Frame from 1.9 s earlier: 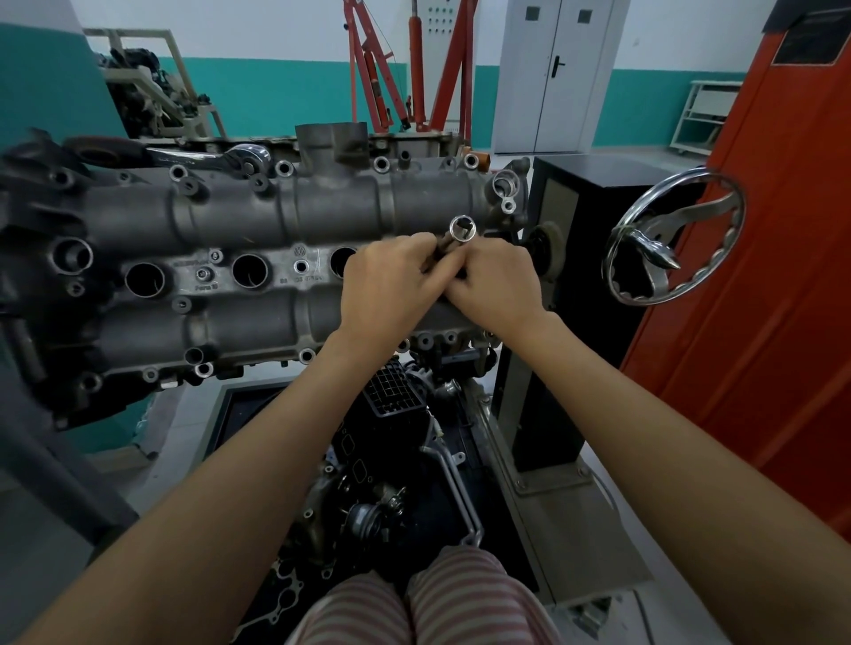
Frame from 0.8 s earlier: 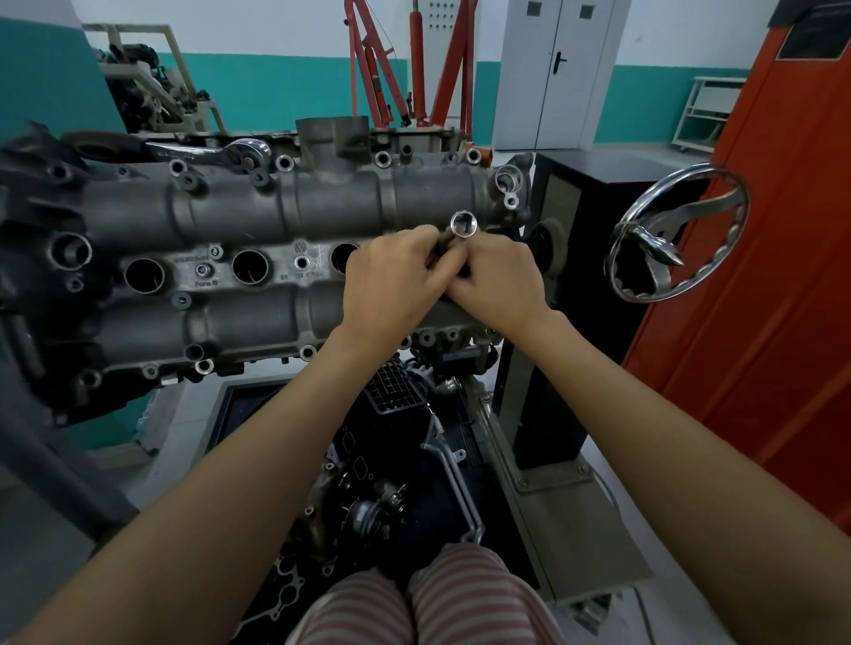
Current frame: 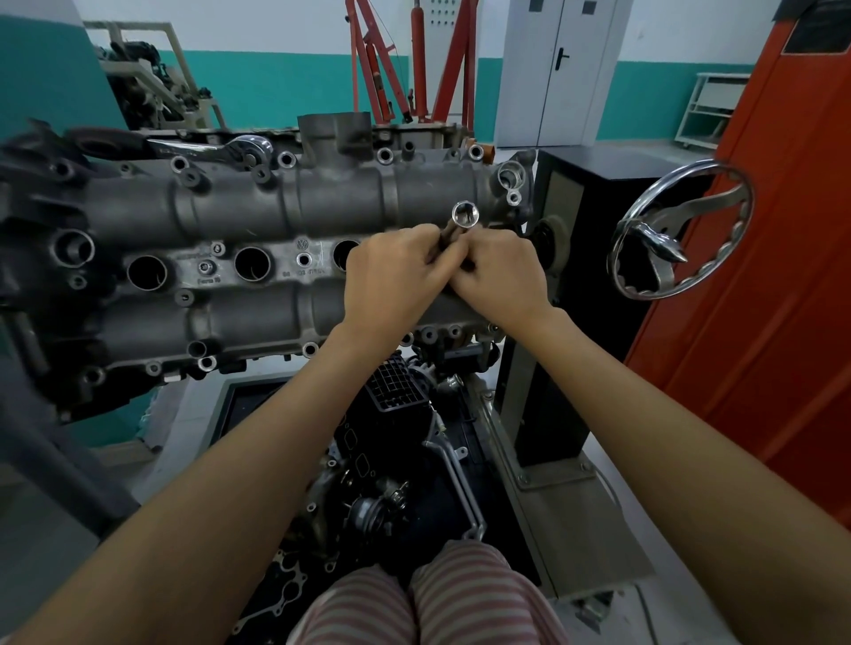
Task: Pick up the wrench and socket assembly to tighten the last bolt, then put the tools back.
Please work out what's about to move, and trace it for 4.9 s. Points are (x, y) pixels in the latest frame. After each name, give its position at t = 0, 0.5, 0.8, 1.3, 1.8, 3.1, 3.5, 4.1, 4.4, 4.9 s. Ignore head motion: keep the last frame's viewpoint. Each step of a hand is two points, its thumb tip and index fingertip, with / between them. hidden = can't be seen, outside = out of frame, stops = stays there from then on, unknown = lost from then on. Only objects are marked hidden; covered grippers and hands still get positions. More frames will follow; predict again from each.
left hand: (460, 231)/(421, 270) (460, 224)/(433, 243) (467, 232)/(426, 269) (460, 227)/(431, 253) (462, 229)/(432, 241) (461, 234)/(430, 245) (466, 232)/(429, 261) (467, 231)/(423, 271) (458, 228)/(430, 249) (461, 228)/(429, 258)

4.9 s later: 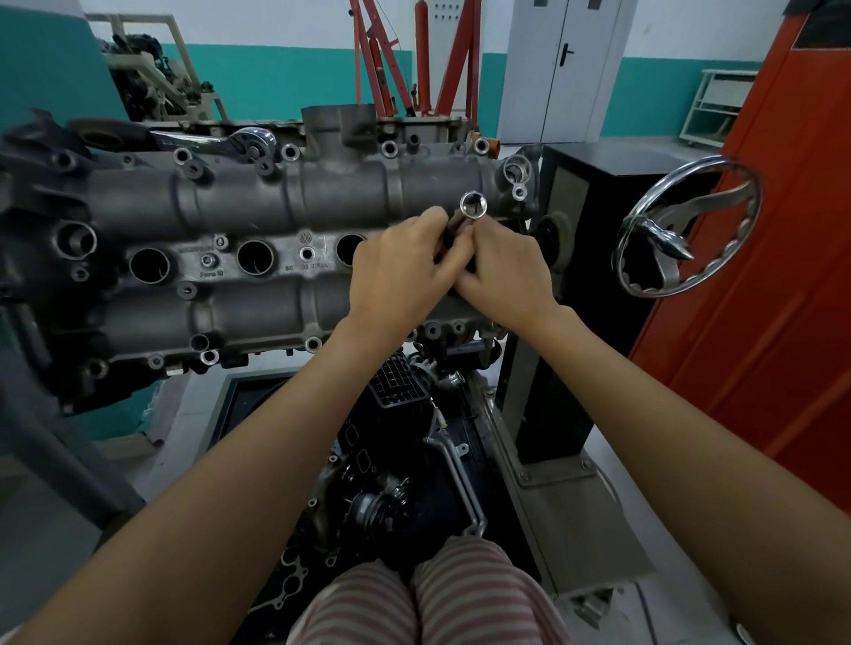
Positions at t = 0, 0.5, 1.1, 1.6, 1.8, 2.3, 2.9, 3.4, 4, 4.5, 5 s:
right hand: (442, 243)/(453, 244) (440, 245)/(452, 250) (438, 248)/(451, 253) (440, 245)/(453, 248) (444, 242)/(459, 262) (445, 246)/(457, 254) (446, 247)/(451, 248) (446, 241)/(453, 253) (440, 247)/(455, 252) (437, 243)/(455, 242) (440, 246)/(452, 248)

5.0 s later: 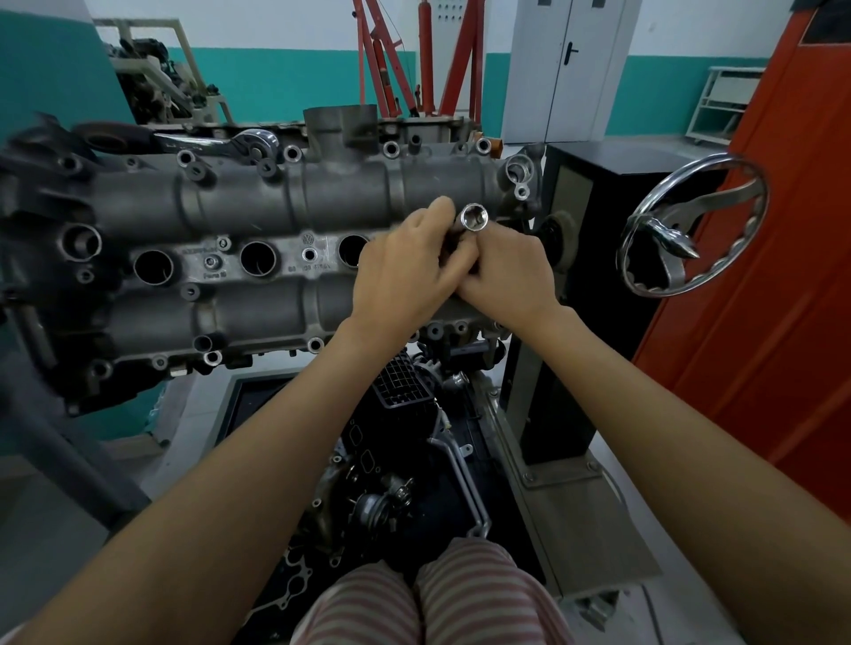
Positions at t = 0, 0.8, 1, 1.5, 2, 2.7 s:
chrome socket extension bar: (467, 222) (463, 222) (473, 217) (479, 222) (477, 231) (478, 237)
left hand: (470, 225)/(441, 244) (472, 225)/(433, 254) (469, 231)/(441, 242) (476, 229)/(436, 251) (474, 232)/(436, 260) (467, 243)/(473, 197)
right hand: (442, 246)/(454, 248) (445, 246)/(457, 256) (447, 249)/(458, 258) (452, 252)/(456, 262) (454, 248)/(464, 271) (447, 241)/(461, 231)

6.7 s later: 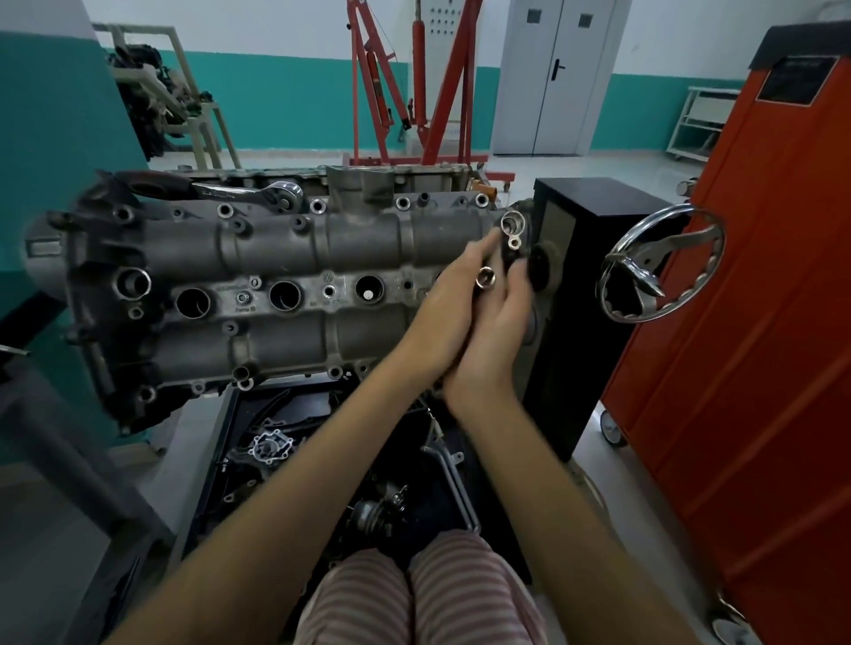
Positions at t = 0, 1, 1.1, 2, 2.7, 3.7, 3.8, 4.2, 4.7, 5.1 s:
left hand: (480, 256)/(501, 235) (489, 237)/(512, 214) (474, 284)/(474, 248) (468, 293)/(479, 248) (472, 281)/(473, 261) (472, 282)/(473, 267) (473, 276)/(462, 268) (477, 270)/(465, 267) (478, 277)/(461, 268) (477, 271)/(459, 270)

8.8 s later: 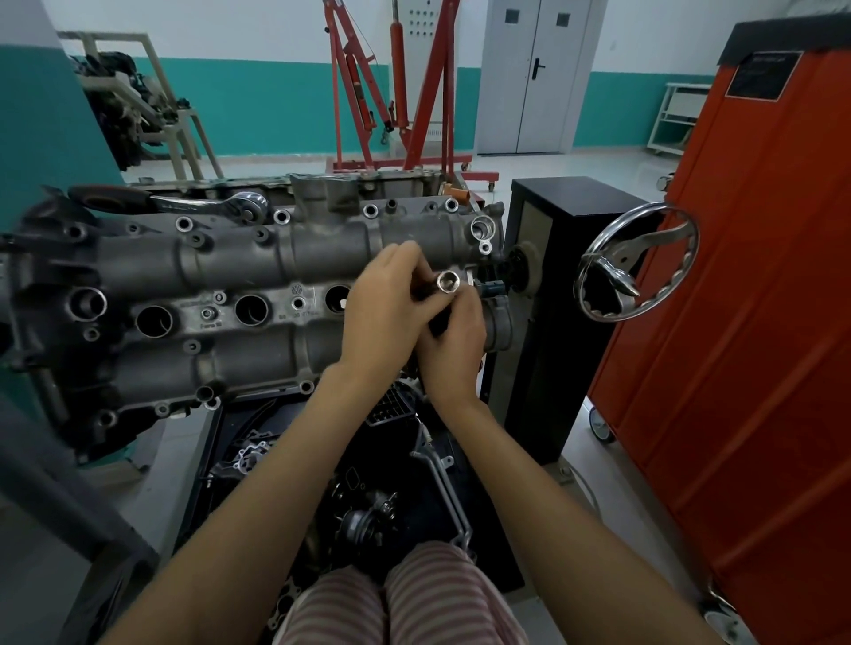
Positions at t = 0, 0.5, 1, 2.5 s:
left hand: (448, 281)/(430, 278) (446, 287)/(438, 274) (445, 288)/(434, 280) (437, 267)/(408, 303)
right hand: (417, 304)/(424, 291) (434, 292)/(416, 290) (426, 292)/(414, 290) (465, 307)/(447, 293)

